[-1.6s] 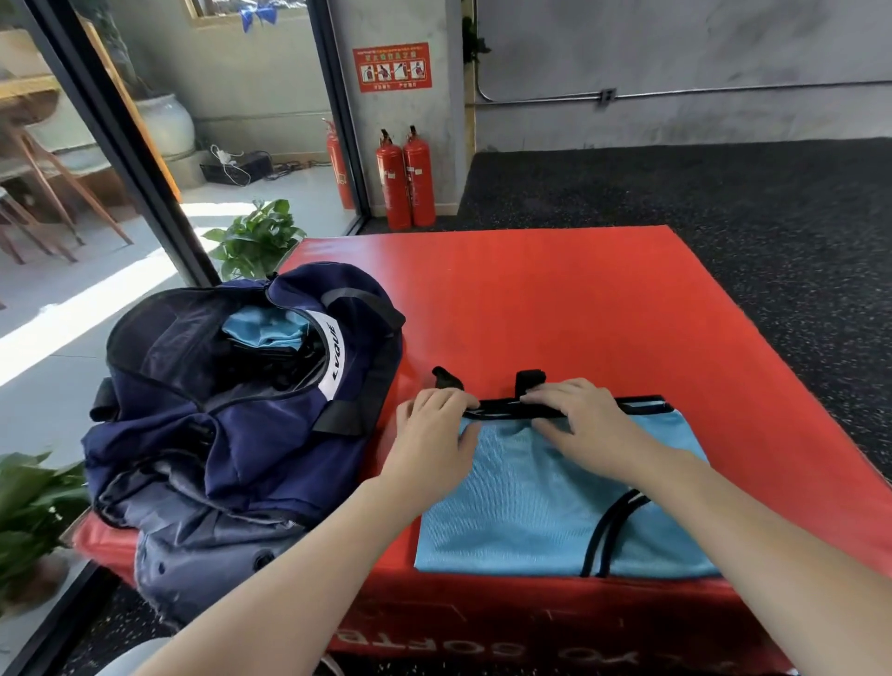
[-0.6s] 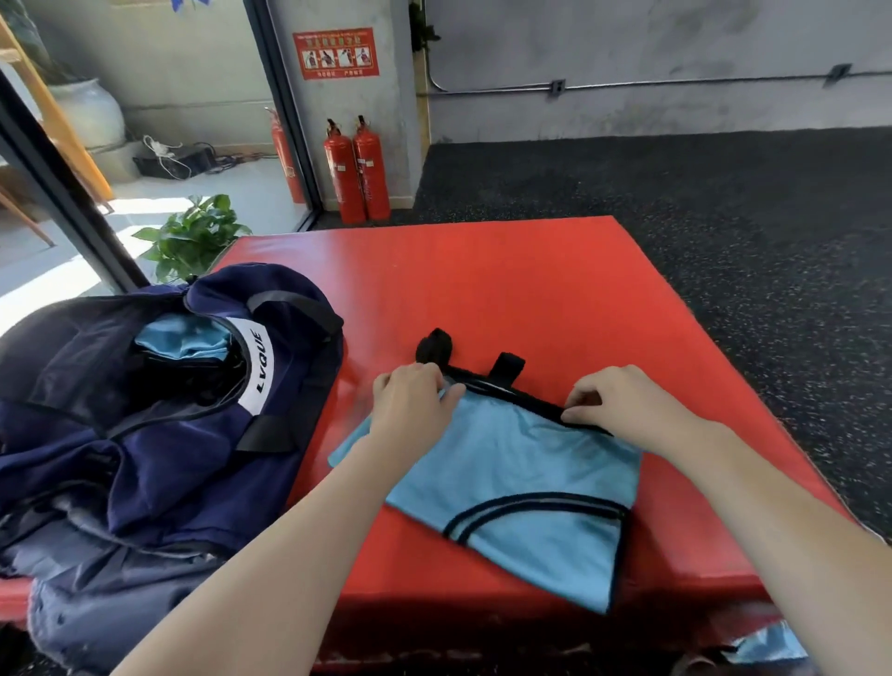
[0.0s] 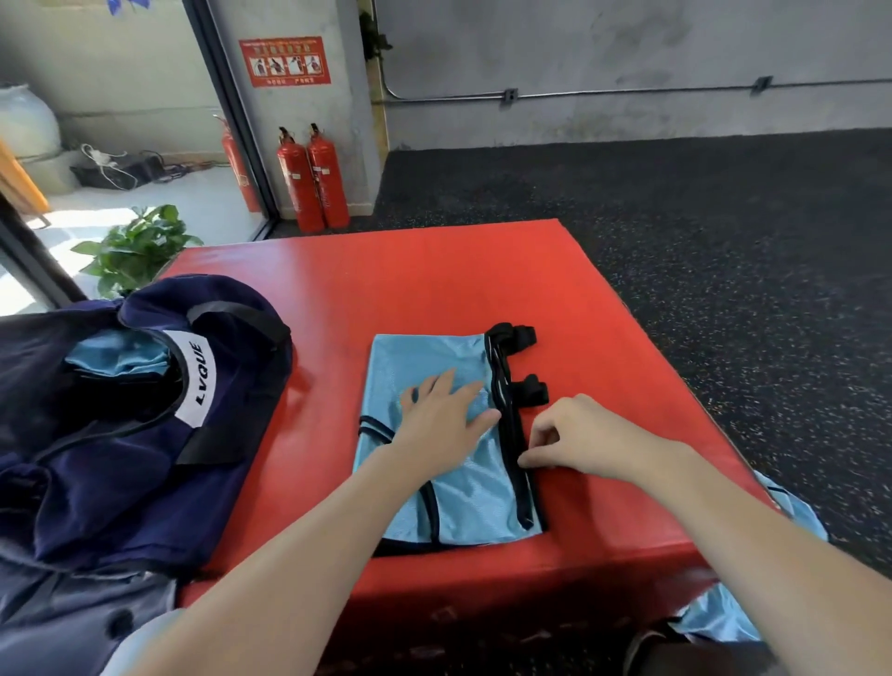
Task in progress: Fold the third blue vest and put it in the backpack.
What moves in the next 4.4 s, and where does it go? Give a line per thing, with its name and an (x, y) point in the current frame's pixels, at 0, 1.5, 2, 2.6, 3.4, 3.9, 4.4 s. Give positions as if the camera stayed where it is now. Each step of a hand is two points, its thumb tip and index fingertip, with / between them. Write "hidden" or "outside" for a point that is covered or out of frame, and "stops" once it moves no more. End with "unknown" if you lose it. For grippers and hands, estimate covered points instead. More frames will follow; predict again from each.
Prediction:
light blue vest with black trim: (446, 443) (431, 439) (449, 463) (455, 427) (459, 430) (455, 424) (457, 388)
left hand: (494, 409)/(479, 381) (391, 548)/(371, 517) (375, 493)/(372, 507) (380, 375)/(376, 370) (387, 428)/(387, 402) (391, 406)/(413, 390) (416, 441)/(424, 426)
right hand: (516, 461)/(539, 461) (511, 505)/(511, 512) (530, 473)/(537, 476) (486, 362)/(478, 363) (480, 376)/(484, 353) (449, 447)/(483, 466) (467, 431)/(477, 420)

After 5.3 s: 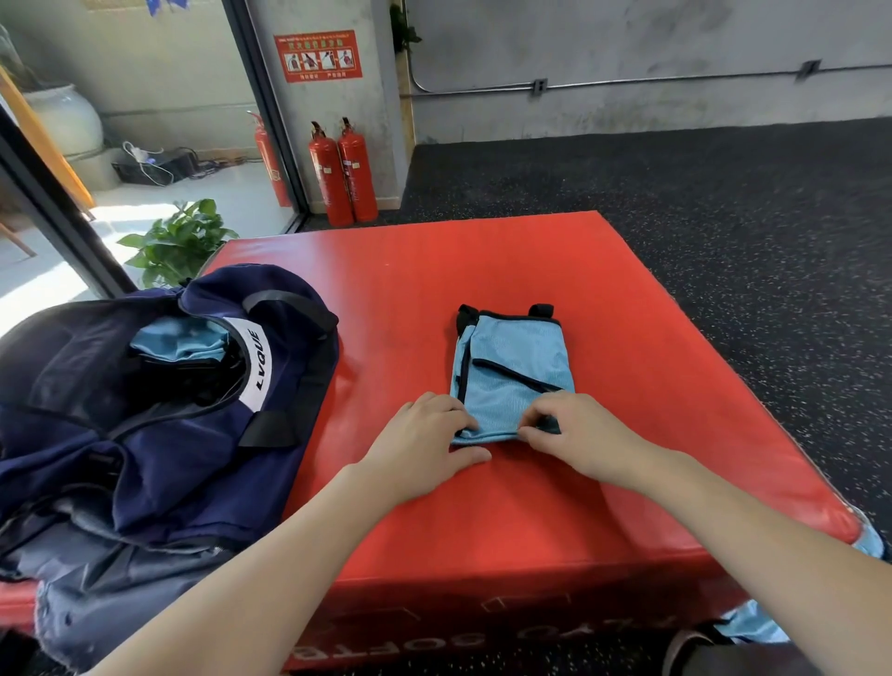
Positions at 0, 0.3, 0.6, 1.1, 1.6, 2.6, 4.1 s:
light blue vest with black trim: (511, 376) (509, 375) (509, 383) (523, 446) (532, 448) (501, 442) (303, 398)
left hand: (492, 449)/(478, 423) (480, 430)/(470, 435) (478, 406)/(471, 415) (476, 402)/(468, 414) (503, 433)/(520, 434) (478, 427)/(485, 408) (269, 419)/(240, 383)
right hand: (518, 432)/(519, 434) (518, 451)/(530, 429) (563, 432)/(565, 421) (556, 406)/(557, 408) (547, 404)/(567, 408) (523, 454)/(524, 438) (356, 412)/(352, 376)

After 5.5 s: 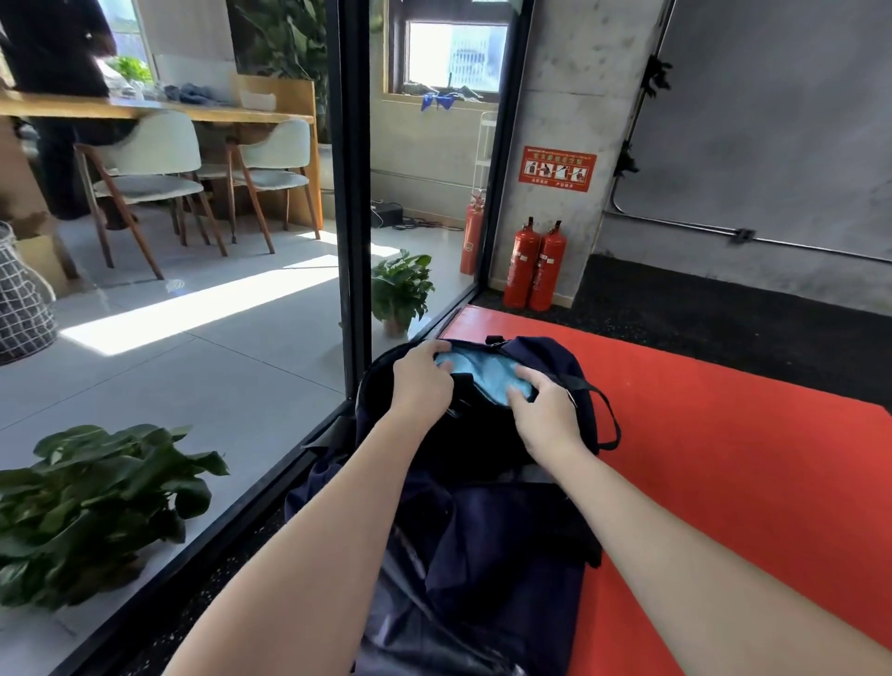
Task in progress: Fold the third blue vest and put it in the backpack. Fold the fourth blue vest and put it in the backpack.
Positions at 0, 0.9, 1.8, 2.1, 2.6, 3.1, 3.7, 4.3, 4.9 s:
light blue vest with black trim: (484, 374) (507, 399) hidden hidden hidden hidden hidden hidden hidden
left hand: (444, 364)/(448, 348) (534, 419)/(515, 388) unknown
right hand: (510, 387)/(514, 368) (595, 463)/(598, 430) unknown

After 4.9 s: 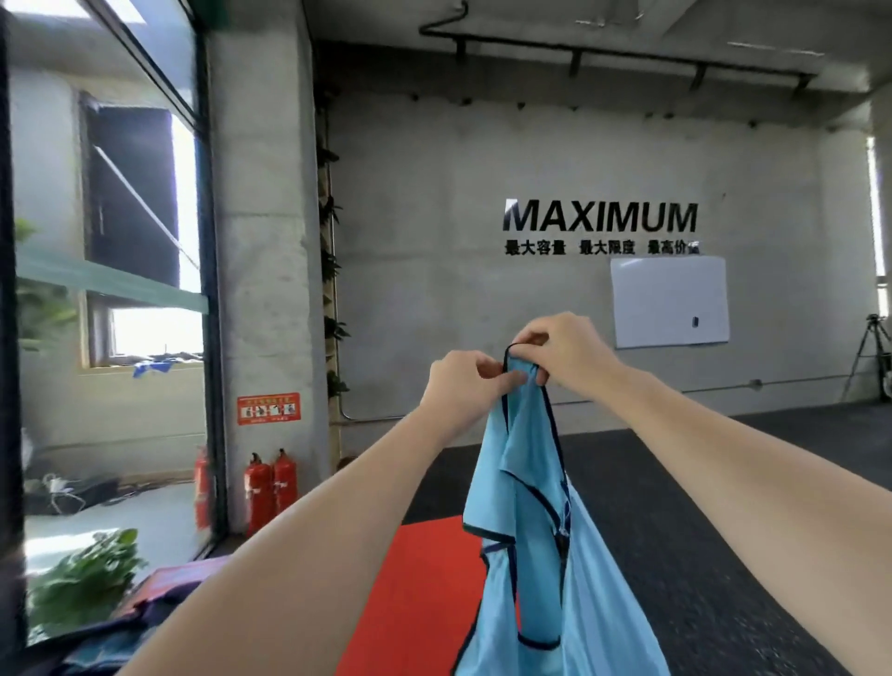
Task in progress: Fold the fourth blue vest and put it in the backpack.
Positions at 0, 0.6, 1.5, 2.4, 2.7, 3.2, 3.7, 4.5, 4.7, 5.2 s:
light blue vest with black trim: (546, 557) (376, 529) (350, 522) (368, 590) (371, 608) outside outside (376, 637) stops
left hand: (524, 376)/(505, 383) (298, 306)/(296, 320) (213, 359)/(220, 357) (285, 465)/(279, 461) (310, 478)/(314, 472) (334, 577)/(343, 567) outside (343, 653)/(346, 650) (338, 648)/(338, 645) outside
right hand: (515, 351)/(514, 355) (436, 366)/(441, 367) (464, 333)/(459, 342) (443, 443)/(447, 441) (442, 474)/(445, 464) (417, 585)/(417, 576) outside (391, 673)/(405, 654) outside/(374, 673) outside

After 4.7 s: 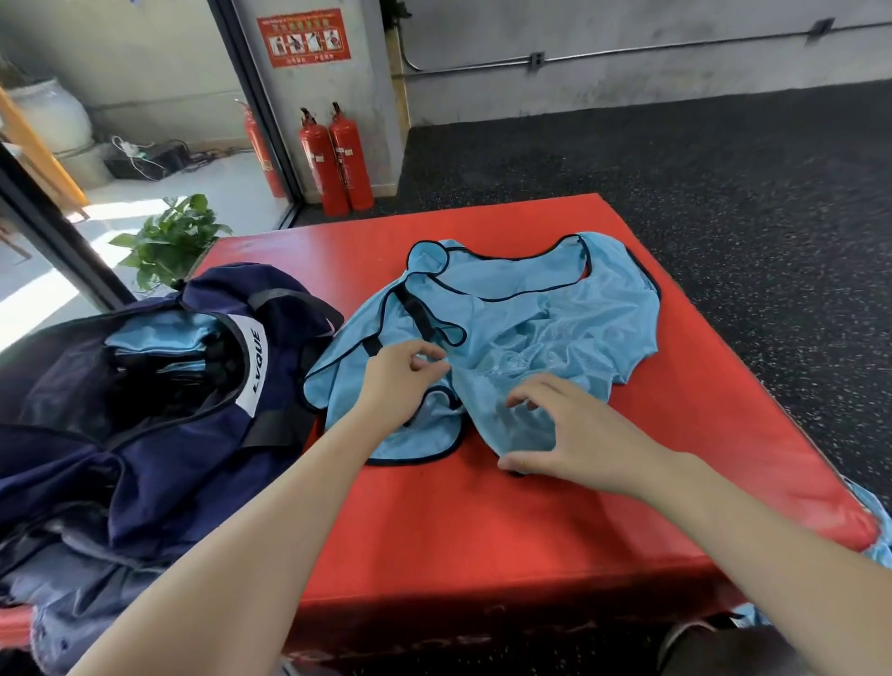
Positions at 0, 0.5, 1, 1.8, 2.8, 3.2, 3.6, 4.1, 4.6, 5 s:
light blue vest with black trim: (491, 344) (494, 348) (498, 350) (495, 345) (485, 337) (483, 340) (477, 340) (480, 330) (532, 341) (555, 390)
left hand: (445, 362)/(444, 358) (470, 445)/(459, 416) (435, 398)/(441, 393) (391, 310)/(393, 300) (368, 328)/(372, 315) (367, 417)/(380, 402) (395, 467)/(389, 453) (365, 406)/(374, 397) (377, 416)/(372, 405) (367, 515)/(394, 508)
right hand: (499, 464)/(502, 407) (502, 473)/(505, 422) (435, 408)/(436, 394) (518, 400)/(521, 402) (620, 316)/(605, 308) (515, 406)/(512, 404) (435, 452)/(430, 443) (498, 386)/(495, 388) (645, 414)/(654, 412) (721, 502)/(731, 502)

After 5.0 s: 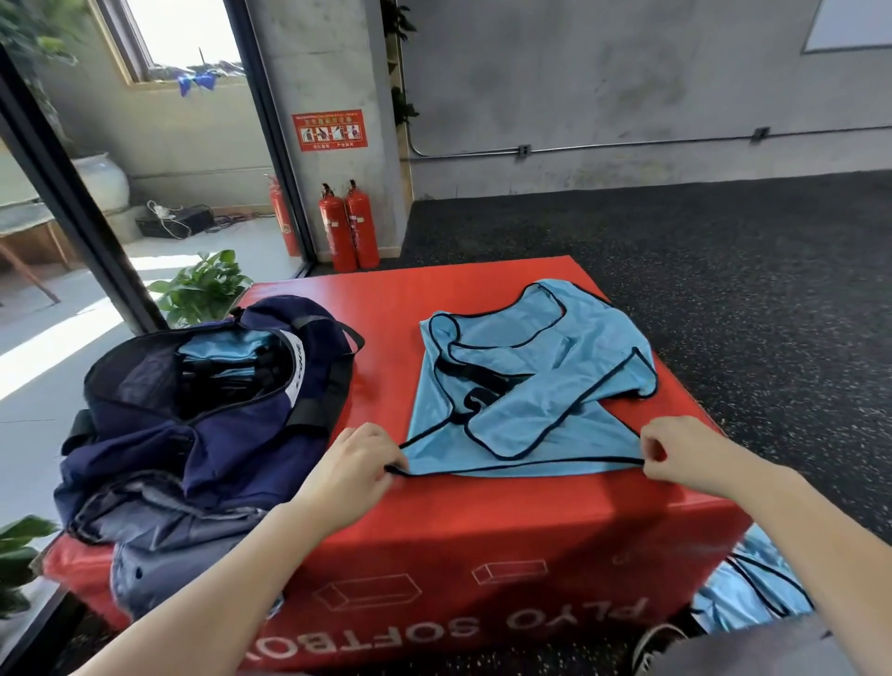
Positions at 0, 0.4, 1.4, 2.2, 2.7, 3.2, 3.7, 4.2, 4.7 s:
light blue vest with black trim: (527, 387) (523, 404) (518, 389) (501, 402) (498, 405) (495, 402) (496, 385) (507, 269) (487, 182)
left hand: (383, 479)/(404, 472) (399, 495)/(400, 489) (512, 433)/(513, 398) (343, 365)/(357, 351) (328, 465)/(359, 476) (348, 491)/(364, 484) (344, 440)/(354, 431) outside outside
right hand: (652, 472)/(656, 468) (585, 439)/(580, 438) (521, 419)/(517, 417) (574, 392)/(572, 385) (571, 494)/(560, 486) (578, 482)/(576, 481) (608, 459)/(598, 448) (791, 40)/(789, 41) outside

